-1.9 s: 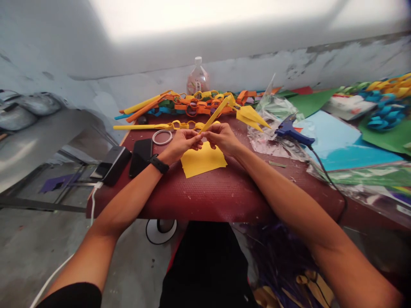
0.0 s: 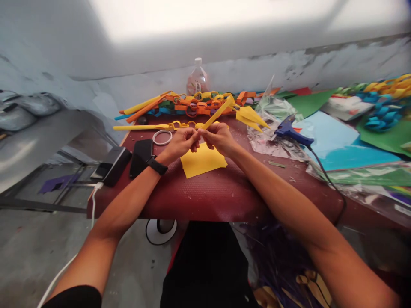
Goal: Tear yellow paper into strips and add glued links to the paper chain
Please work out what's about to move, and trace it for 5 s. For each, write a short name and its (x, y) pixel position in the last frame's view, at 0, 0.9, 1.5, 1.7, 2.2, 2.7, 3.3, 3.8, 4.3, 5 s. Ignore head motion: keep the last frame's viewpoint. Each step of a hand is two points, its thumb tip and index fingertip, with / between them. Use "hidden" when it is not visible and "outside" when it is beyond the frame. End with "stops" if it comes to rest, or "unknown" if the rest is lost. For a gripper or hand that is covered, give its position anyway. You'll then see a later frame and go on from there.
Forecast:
yellow paper strip: (217, 115) (213, 125) (197, 132) (199, 135) (203, 135) (205, 128) (197, 139) (202, 145) (202, 151) (202, 152)
left hand: (207, 131)/(198, 142) (201, 137)/(200, 142) (195, 136)/(194, 135) (196, 139)/(195, 139) (198, 137)/(196, 141) (203, 133)/(200, 138) (203, 135)/(191, 132) (195, 148)/(200, 148) (198, 157)/(202, 155) (198, 156)/(199, 156)
right hand: (195, 131)/(202, 138) (218, 116)/(221, 124) (226, 131)/(224, 130) (224, 131)/(221, 133) (212, 125)/(216, 126) (200, 137)/(204, 133) (196, 139)/(200, 139) (204, 150)/(202, 150) (202, 158)/(202, 155) (201, 162)/(203, 157)

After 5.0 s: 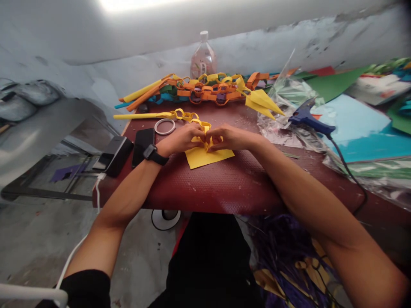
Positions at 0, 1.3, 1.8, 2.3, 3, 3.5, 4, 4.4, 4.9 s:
yellow paper strip: (208, 141) (207, 133) (207, 133) (209, 132) (209, 133) (210, 134) (208, 124) (210, 121) (210, 120)
blue hot glue gun: (310, 120) (310, 120) (310, 120) (310, 120) (310, 120) (310, 120) (310, 120) (310, 120) (312, 110)
left hand: (203, 145)/(205, 146) (205, 136)/(204, 135) (206, 139)/(207, 133) (208, 131)/(208, 132) (208, 135)/(206, 131) (209, 136)/(206, 134) (206, 135)/(206, 133) stops
right hand: (207, 152)/(209, 147) (208, 135)/(215, 137) (206, 135)/(211, 136) (208, 134)/(210, 136) (212, 134)/(213, 137) (212, 139)/(214, 141) (225, 123)/(223, 118) (305, 120)/(305, 117) (305, 127)/(321, 115)

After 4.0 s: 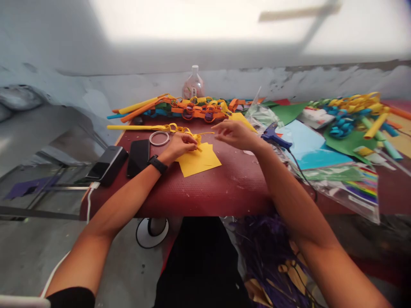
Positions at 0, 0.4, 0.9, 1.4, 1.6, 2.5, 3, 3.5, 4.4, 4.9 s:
yellow paper strip: (200, 138) (201, 135) (201, 134) (201, 133) (201, 133) (198, 129) (199, 128) (198, 128) (196, 126) (195, 126)
blue hot glue gun: (275, 138) (275, 138) (276, 131) (312, 110) (286, 111) (222, 144) (222, 146) (219, 147) (221, 147) (224, 145)
right hand: (214, 137)/(212, 133) (272, 138)/(273, 135) (274, 143)/(282, 134) (302, 115)/(307, 116) (287, 114)/(279, 119) (222, 151)/(226, 151) (221, 153)/(229, 152) (222, 155)/(229, 154) (225, 155)/(233, 154) (224, 153)/(231, 153)

